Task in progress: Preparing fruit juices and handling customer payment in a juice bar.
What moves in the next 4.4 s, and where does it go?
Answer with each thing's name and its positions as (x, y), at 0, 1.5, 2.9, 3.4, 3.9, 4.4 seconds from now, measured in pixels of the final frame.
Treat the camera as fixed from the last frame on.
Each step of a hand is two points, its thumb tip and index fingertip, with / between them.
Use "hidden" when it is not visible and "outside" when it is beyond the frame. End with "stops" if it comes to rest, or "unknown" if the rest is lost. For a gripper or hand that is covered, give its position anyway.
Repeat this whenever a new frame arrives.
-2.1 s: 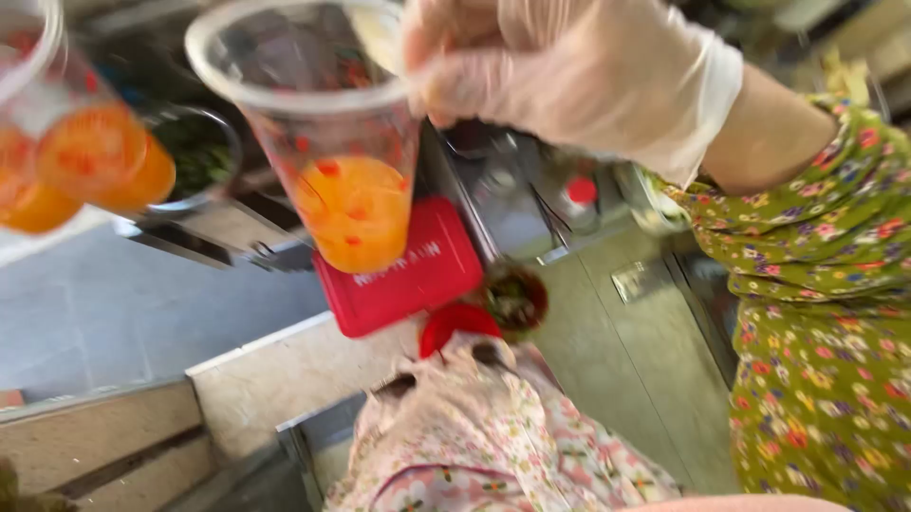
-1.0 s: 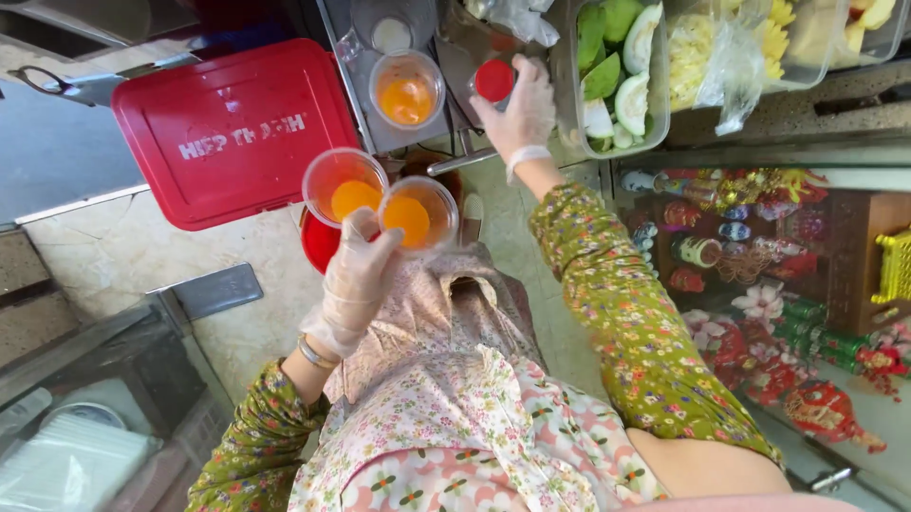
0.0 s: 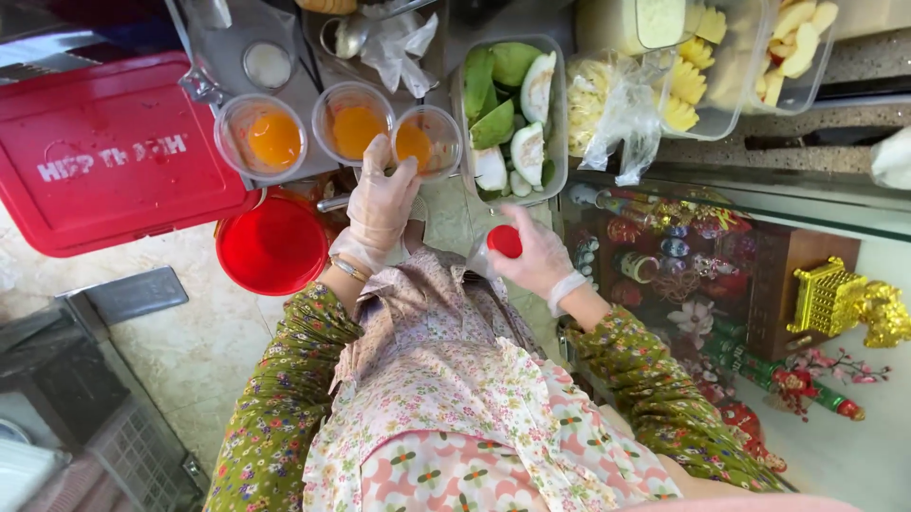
clear plastic cup of orange juice: (424, 142) (451, 119) (450, 119) (452, 113) (473, 108) (473, 108)
small clear jar of white powder: (495, 250) (507, 213) hidden hidden hidden hidden
red jar lid: (504, 242) (517, 206) hidden hidden hidden hidden
plastic tub of green guava pieces: (511, 121) (511, 121) (512, 115) (519, 192) (490, 195) hidden
left hand: (416, 180)/(413, 162) (441, 158)/(447, 146) (448, 166)/(458, 151) (446, 162)/(459, 146) (453, 205)/(457, 182) (407, 224)/(401, 202)
right hand: (488, 255)/(497, 206) (500, 206)/(522, 184) (512, 202)/(494, 202) (535, 276)/(524, 250) (509, 239)/(499, 232) (436, 148)/(429, 149)

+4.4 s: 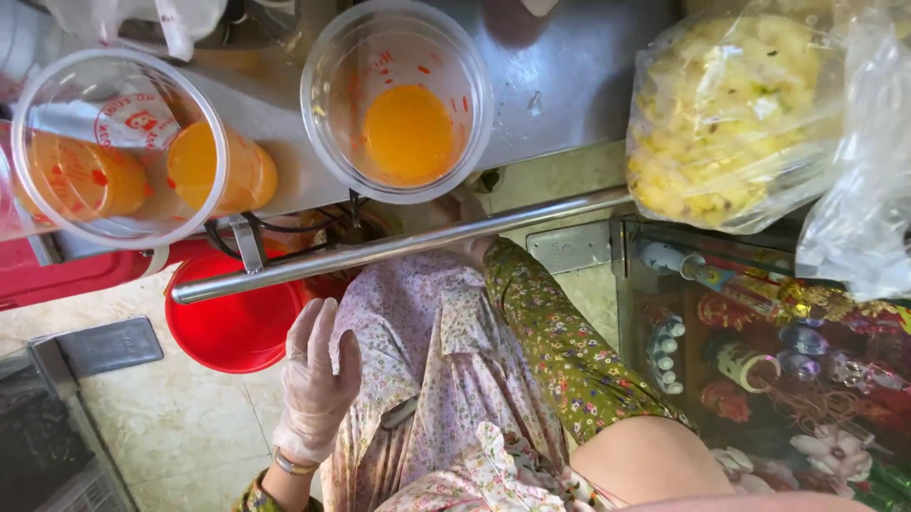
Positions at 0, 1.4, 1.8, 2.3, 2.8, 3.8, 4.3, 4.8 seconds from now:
right hand: (446, 199)/(438, 200) outside unknown

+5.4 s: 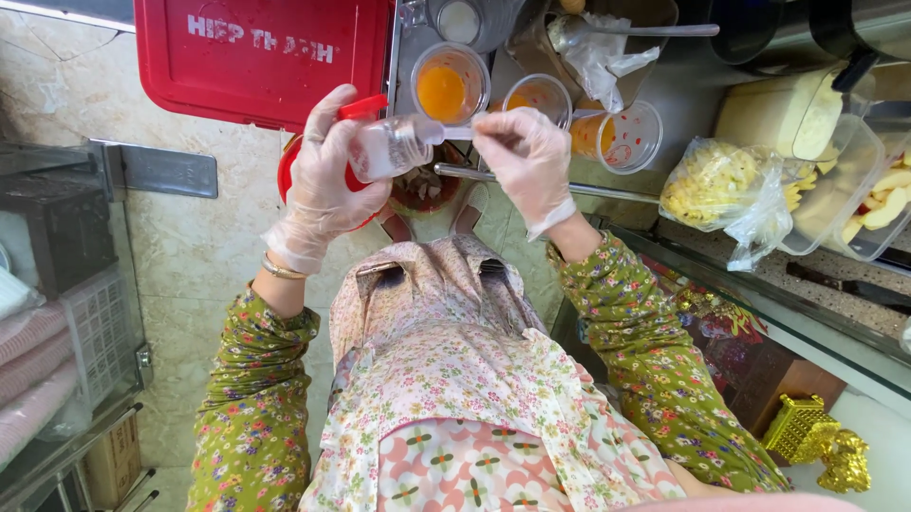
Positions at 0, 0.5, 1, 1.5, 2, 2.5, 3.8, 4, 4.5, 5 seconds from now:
small clear jar of white powder: (390, 148) (435, 161) (420, 158) (438, 158) (435, 147) (475, 149) (494, 168) (479, 164) (493, 185) (569, 264)
red jar lid: (362, 107) (420, 117) (396, 114) (418, 114) (417, 108) (460, 106) (486, 127) (468, 123) (481, 147) (579, 223)
small white plastic spoon: (447, 132) (461, 152) (462, 151) (470, 152) (534, 121) (519, 147) (524, 172) (530, 165) (662, 146) hidden
left hand: (381, 176)/(368, 119) (419, 188)/(427, 120) (408, 183)/(401, 123) (423, 188)/(425, 124) (421, 178)/(419, 116) (457, 177)/(460, 116) (474, 197)/(485, 136) (459, 194)/(469, 131) (476, 212)/(480, 161) (538, 282)/(575, 229)
right hand: (489, 123)/(492, 113) (470, 162)/(473, 150) (486, 156)/(490, 142) (492, 159)/(494, 148) (562, 136)/(566, 124) (546, 159)/(551, 147) (542, 182)/(546, 170) (559, 178)/(563, 167) (667, 170)/(673, 161) (597, 231)/(588, 195)

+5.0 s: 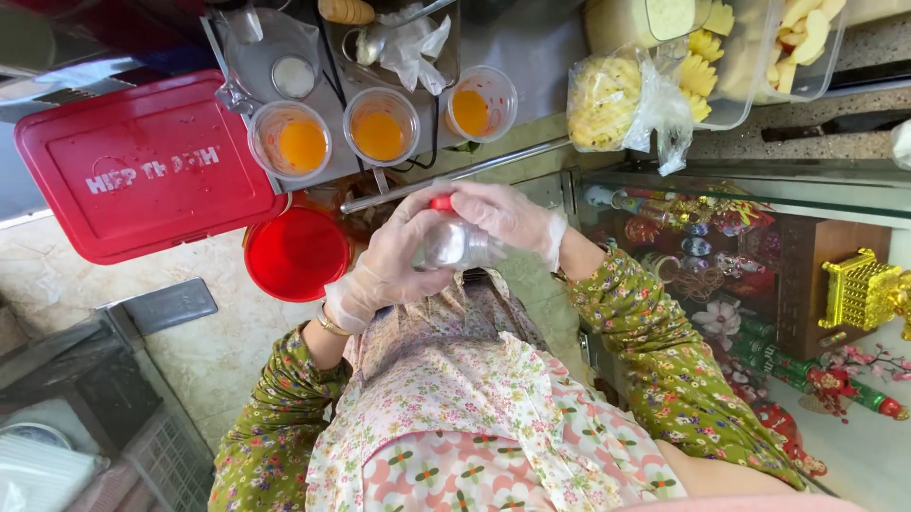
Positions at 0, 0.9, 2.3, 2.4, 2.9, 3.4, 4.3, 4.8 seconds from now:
small clear jar of white powder: (455, 245) (552, 24) (536, 9) stops
red jar lid: (443, 203) (548, 3) outside stops
squeeze bottle of pale syrup: hidden outside outside outside (432, 271) (372, 262) (279, 240) (271, 249)
long metal spoon: (399, 21) (399, 21) (399, 21) (399, 21) (399, 21) (399, 21) (421, 22) (357, 139)
left hand: (443, 272)/(449, 209) (622, 121)/(623, 28) (795, 83)/outside (805, 111)/outside (445, 327)/(414, 236) (398, 281)/(342, 229) (300, 253)/(238, 210) (289, 255)/(240, 212)
right hand: (465, 202)/(456, 171) (543, 25)/outside outside outside (494, 325)/(481, 214) (411, 266)/(391, 249) (500, 18)/(476, 5) (422, 124)/(404, 124)

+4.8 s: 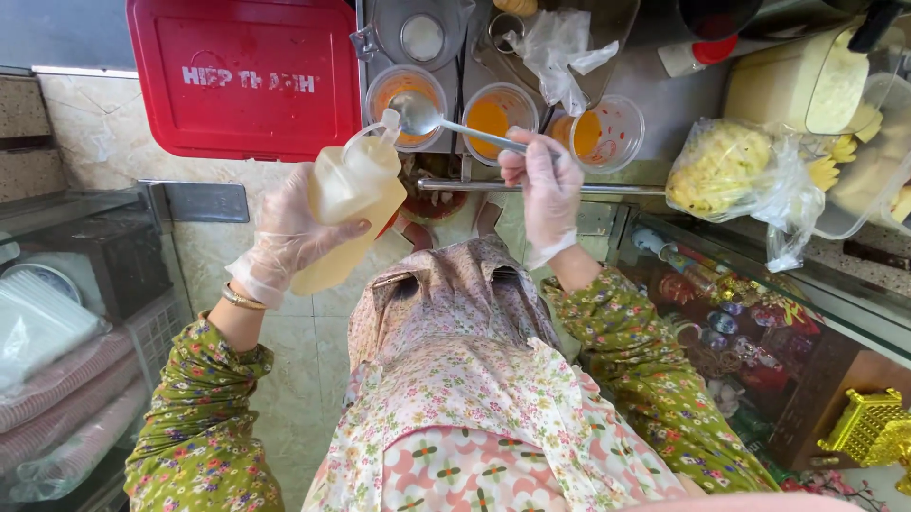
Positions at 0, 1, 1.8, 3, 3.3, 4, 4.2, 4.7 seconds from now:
squeeze bottle of pale syrup: (349, 210) (347, 210) (351, 206) (356, 207) (361, 205) (426, 214) stops
long metal spoon: (467, 131) (454, 141) (459, 138) (461, 143) (444, 135) (532, 160) stops
left hand: (368, 226)/(335, 167) (365, 225)/(333, 173) (368, 224)/(337, 173) (373, 224)/(345, 173) (378, 224)/(348, 170) (443, 233)/(423, 175) stops
right hand: (542, 144)/(522, 135) (512, 160)/(496, 148) (517, 163)/(504, 150) (521, 162)/(503, 151) (502, 171)/(492, 157) (599, 189)/(585, 176) (600, 189)/(584, 177) (594, 187)/(578, 173)

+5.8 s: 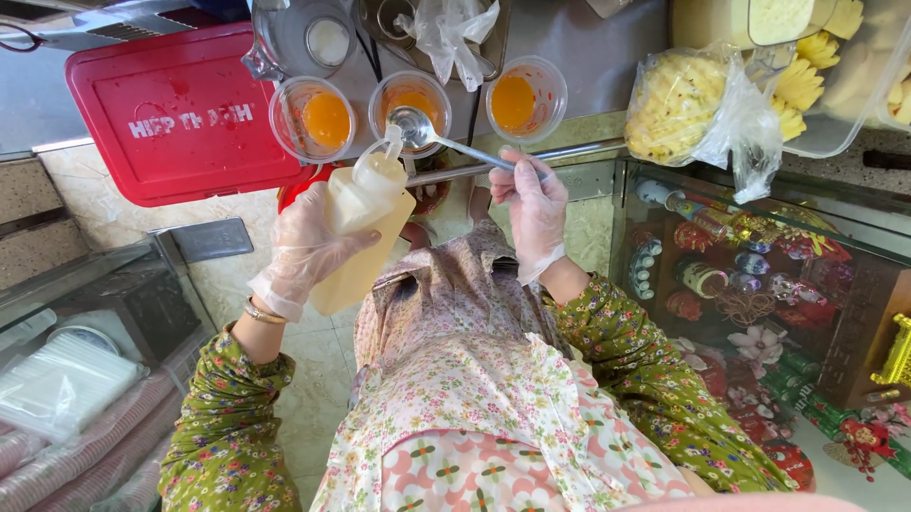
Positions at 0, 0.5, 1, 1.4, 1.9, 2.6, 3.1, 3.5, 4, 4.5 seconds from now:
squeeze bottle of pale syrup: (362, 225) (361, 222) (361, 225) (379, 221) (467, 205) (472, 198) (472, 199) (476, 206) stops
long metal spoon: (460, 146) (442, 143) (457, 147) (448, 153) (571, 128) (576, 123) (578, 130) (568, 135) (571, 124) (571, 136)
left hand: (378, 240)/(347, 189) (377, 238)/(345, 185) (378, 238)/(347, 189) (392, 237)/(363, 183) (484, 219)/(447, 173) (489, 215)/(450, 162) (487, 217)/(447, 165) (488, 217)/(453, 166) (486, 219)/(447, 179) (490, 222)/(454, 183)
right hand: (524, 165)/(507, 154) (487, 200)/(484, 186) (521, 168)/(505, 158) (487, 205)/(481, 189) (643, 148)/(624, 138) (627, 152)/(614, 141) (634, 156)/(619, 144) (635, 155)/(617, 146) (620, 178)/(612, 164) (637, 160)/(618, 149)

